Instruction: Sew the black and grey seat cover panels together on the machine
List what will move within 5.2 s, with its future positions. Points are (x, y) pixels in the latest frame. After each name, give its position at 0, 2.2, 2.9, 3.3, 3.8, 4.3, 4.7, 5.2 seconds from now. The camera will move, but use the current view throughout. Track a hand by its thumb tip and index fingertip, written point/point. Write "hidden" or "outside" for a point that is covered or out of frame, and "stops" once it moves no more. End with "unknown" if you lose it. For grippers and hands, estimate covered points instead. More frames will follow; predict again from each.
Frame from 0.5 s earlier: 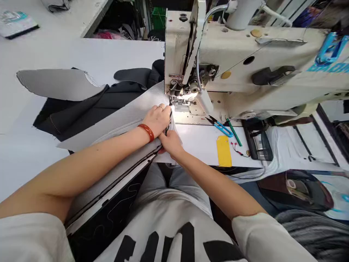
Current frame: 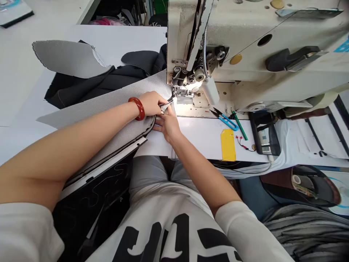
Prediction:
black and grey seat cover with orange stripe: (106, 116) (120, 136) (125, 126) (124, 136) (119, 132) (123, 125) (125, 118) (127, 112)
white fabric binding tape: (172, 135) (172, 135) (176, 135) (177, 141) (177, 141) (178, 136) (174, 135) (164, 117)
blue thread snips: (226, 121) (226, 121) (226, 121) (226, 121) (226, 121) (226, 121) (226, 121) (215, 116)
right hand: (158, 114)/(159, 106) (179, 130)/(183, 122) (178, 119)/(172, 106) (162, 192)/(153, 173) (180, 133)/(181, 130) (176, 118)/(170, 108) (194, 116)/(189, 108) (215, 119)/(209, 119)

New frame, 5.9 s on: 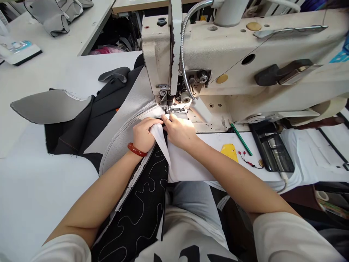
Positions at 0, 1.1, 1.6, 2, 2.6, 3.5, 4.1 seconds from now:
black and grey seat cover with orange stripe: (115, 135) (114, 141) (115, 147) (116, 145) (119, 134) (120, 152) (123, 146)
left hand: (158, 125)/(164, 124) (163, 133)/(164, 135) (167, 141)/(168, 138) (169, 140)/(169, 137) (171, 129)/(166, 131) (168, 141)/(166, 129) (170, 129)/(167, 121)
right hand: (167, 126)/(163, 121) (174, 129)/(168, 132) (169, 124)/(168, 125) (169, 123)/(168, 128) (175, 128)/(166, 123) (178, 152)/(172, 151) (179, 127)/(169, 122)

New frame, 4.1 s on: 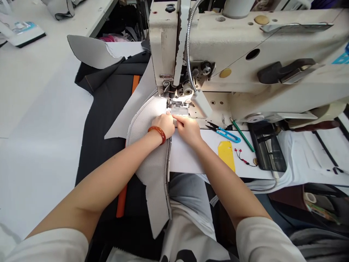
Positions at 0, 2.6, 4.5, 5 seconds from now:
black and grey seat cover with orange stripe: (123, 135) (67, 210) (60, 199) (84, 189)
curved grey fabric side panel: hidden hidden (19, 175) (66, 155)
right hand: (179, 121)/(170, 116) (146, 180)/(154, 180) (103, 181)/(103, 156) (103, 180)/(108, 156)

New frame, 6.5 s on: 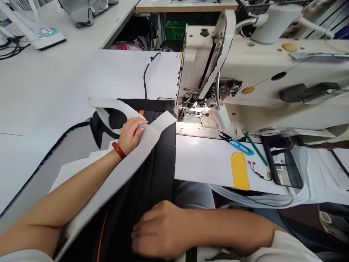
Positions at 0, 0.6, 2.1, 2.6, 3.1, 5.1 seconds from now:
black and grey seat cover with orange stripe: (120, 189) (109, 197) (114, 190) (123, 177) (123, 176) (147, 148)
curved grey fabric side panel: (117, 178) (121, 200) (132, 197) (144, 186) (146, 184) (156, 165)
left hand: (143, 127)/(149, 121) (157, 143)/(165, 124) (172, 145)/(176, 124) (180, 138)/(183, 118) (179, 137)/(180, 127) (183, 130)/(185, 131)
right hand: (137, 246)/(133, 234) (150, 194)/(147, 193) (155, 199)/(156, 207) (164, 187)/(167, 196) (161, 201)/(163, 209) outside

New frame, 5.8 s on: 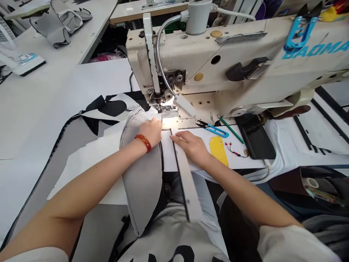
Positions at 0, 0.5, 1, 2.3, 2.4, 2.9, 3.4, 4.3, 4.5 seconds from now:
black and grey seat cover with orange stripe: (98, 178) (112, 163) (112, 165) (113, 163) (112, 163) (111, 161) (112, 162) (107, 166) (104, 168)
curved grey fabric side panel: (143, 175) (134, 169) (139, 172) (140, 171) (140, 171) (144, 165) (139, 160) (148, 156) (147, 157)
white strip with black plastic edge: (185, 175) (165, 157) (165, 163) (166, 165) (166, 166) (166, 159) hidden hidden hidden
left hand: (156, 131)/(158, 130) (152, 124)/(154, 128) (158, 130)/(159, 129) (156, 129)/(160, 123) (157, 129)/(160, 124) (158, 123)/(160, 122) (163, 133)/(159, 125) (161, 140)/(160, 124) (161, 139)/(159, 125)
right hand: (177, 141)/(170, 137) (158, 144)/(159, 129) (160, 152)/(159, 137) (161, 151)/(160, 137) (161, 151)/(159, 138) (163, 143)/(161, 137) (153, 188)/(159, 186) (161, 180)/(163, 178) (163, 182)/(169, 179)

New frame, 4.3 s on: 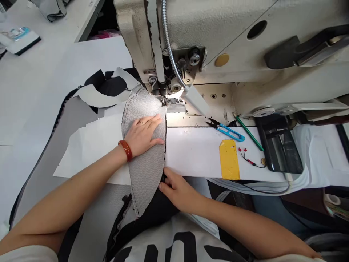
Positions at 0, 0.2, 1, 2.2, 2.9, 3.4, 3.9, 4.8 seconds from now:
black and grey seat cover with orange stripe: (98, 167) (93, 171) (92, 172) (96, 170) (103, 163) (106, 164) (107, 163) (109, 165)
curved grey fabric side panel: (146, 156) (144, 158) (147, 156) (145, 178) (143, 186) (146, 186) (146, 184) (144, 172)
white fabric piece: (93, 146) (93, 146) (93, 146) (142, 144) (143, 145) (144, 146) (145, 140) (141, 123)
left hand: (163, 138)/(163, 120) (162, 138)/(162, 120) (163, 137)/(162, 123) (157, 111)/(160, 106) (162, 134)/(162, 113) (164, 135)/(165, 113) (164, 132)/(166, 110) (157, 128)/(159, 125)
right hand: (159, 185)/(161, 183) (162, 189)/(169, 187) (165, 152)/(159, 151) (150, 132)/(145, 140) (160, 159)/(154, 158) (164, 163)/(155, 159) (166, 193)/(159, 168) (172, 154)/(163, 152)

